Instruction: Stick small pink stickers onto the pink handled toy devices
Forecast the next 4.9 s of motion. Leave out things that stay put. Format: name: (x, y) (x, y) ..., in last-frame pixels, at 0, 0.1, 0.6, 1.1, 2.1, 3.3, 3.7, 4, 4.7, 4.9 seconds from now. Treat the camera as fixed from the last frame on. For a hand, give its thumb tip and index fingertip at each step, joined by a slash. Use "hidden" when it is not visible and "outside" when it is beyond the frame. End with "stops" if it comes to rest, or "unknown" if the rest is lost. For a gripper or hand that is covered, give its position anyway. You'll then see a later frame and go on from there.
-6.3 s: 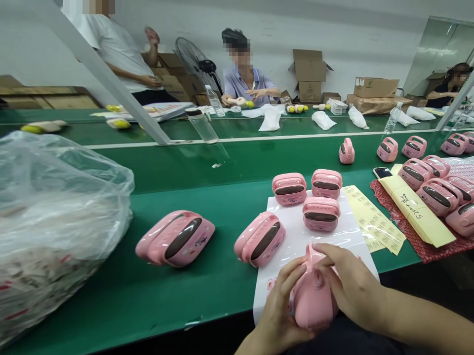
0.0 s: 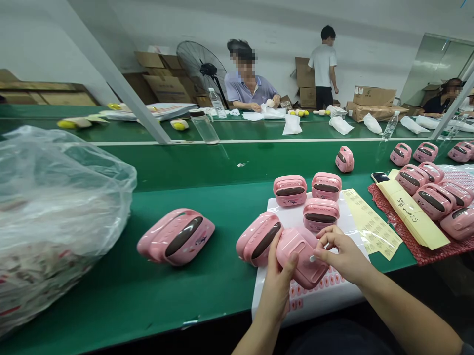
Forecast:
pink handled toy device: (301, 257) (301, 257) (300, 256) (244, 295) (276, 278) (280, 285) (260, 298) (256, 302) (258, 310) (256, 314)
left hand: (292, 247)/(279, 230) (292, 246)/(279, 230) (290, 246)/(279, 229) (196, 291)/(230, 257) (230, 288)/(271, 248) (251, 286)/(281, 255) (220, 307)/(243, 276) (228, 310)/(244, 287) (218, 319)/(266, 283) (218, 315)/(263, 286)
right hand: (309, 252)/(316, 256) (309, 251)/(316, 256) (310, 250)/(313, 255) (321, 286)/(314, 273) (307, 280)/(324, 247) (319, 257)/(328, 232) (317, 287)/(318, 269) (297, 298)/(302, 280) (302, 301)/(287, 300) (300, 305)/(278, 304)

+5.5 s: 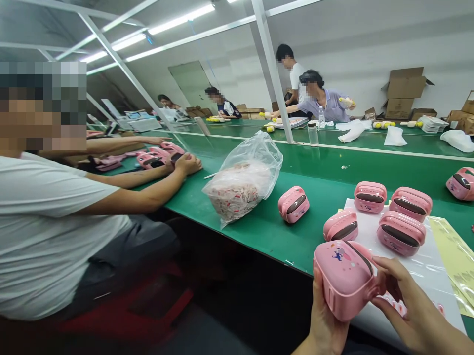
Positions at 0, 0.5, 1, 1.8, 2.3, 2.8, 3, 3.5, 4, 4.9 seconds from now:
pink handled toy device: (345, 277) (339, 269) (333, 266) (335, 258) stops
left hand: (317, 266)/(337, 251) (312, 263)/(326, 245) (304, 270)/(309, 247) (301, 250)/(320, 236) (306, 247)/(331, 241) (306, 247)/(330, 238) (308, 248)/(329, 239) (311, 250)/(332, 242) (309, 249)/(333, 234) (310, 250)/(333, 237)
right hand: (377, 295)/(370, 260) (376, 285)/(380, 273) (370, 287)/(392, 268) (372, 269)/(373, 239) (355, 272)/(362, 238) (353, 273)/(354, 233) (353, 272)/(352, 233) (363, 265)/(354, 231) (366, 285)/(363, 250) (354, 265)/(360, 233)

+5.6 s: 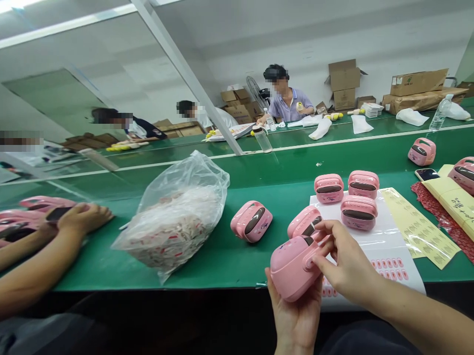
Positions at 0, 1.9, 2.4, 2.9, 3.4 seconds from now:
pink handled toy device: (298, 267) (338, 282) (360, 290) (361, 288) (358, 282)
left hand: (275, 264)/(292, 242) (340, 290)/(324, 249) (353, 322)/(349, 275) (353, 319)/(350, 274) (358, 318)/(337, 240)
right hand: (314, 261)/(312, 233) (369, 257)/(379, 224) (369, 283)/(359, 238) (367, 275)/(357, 238) (366, 248)/(360, 228)

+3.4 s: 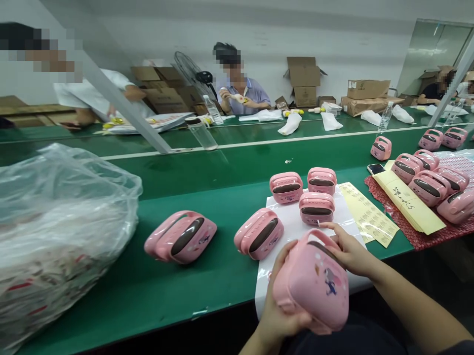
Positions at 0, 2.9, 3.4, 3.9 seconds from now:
pink handled toy device: (313, 283) (345, 145) stops
right hand: (322, 246)/(318, 227) (369, 210)/(368, 211) (372, 207)/(371, 210) (369, 212)/(370, 214)

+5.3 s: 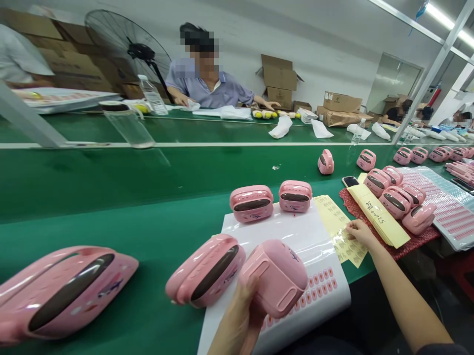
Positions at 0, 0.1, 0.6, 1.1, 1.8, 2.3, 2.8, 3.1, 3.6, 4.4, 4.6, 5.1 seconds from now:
pink handled toy device: (275, 277) (274, 278) (282, 273) (279, 274) (205, 312) outside outside outside outside outside outside outside
white sheet of pink stickers: (281, 258) (281, 258) (281, 258) (281, 258) (281, 258) (281, 258) (281, 258) (281, 258) (290, 271) (290, 276) (291, 280) (291, 280)
left hand: (266, 271)/(258, 247) (267, 269)/(258, 247) (270, 261)/(262, 244) (267, 261)/(257, 247) (135, 326)/(186, 274) unknown
right hand: (341, 227)/(348, 230) (342, 228)/(348, 230) (289, 266)/(298, 267) (286, 270)/(293, 268) (299, 307)/(293, 303) outside outside/(238, 340) (252, 353)/(239, 326) (265, 259)/(262, 234) (264, 256)/(261, 230) (260, 317)/(243, 292) outside/(243, 337)

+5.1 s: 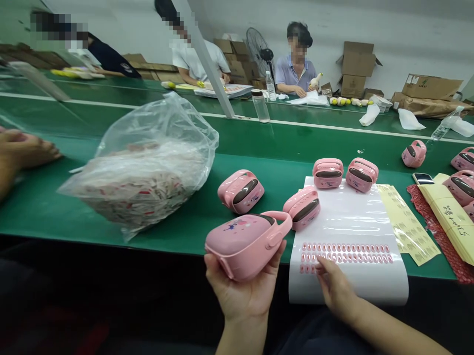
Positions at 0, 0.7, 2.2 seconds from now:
pink handled toy device: (247, 244) (283, 253) (241, 256)
left hand: (206, 252)/(231, 221) (252, 263)/(279, 238) (198, 275)/(232, 233)
right hand: (323, 273)/(319, 254) (306, 242)/(326, 223) (312, 274)/(305, 255)

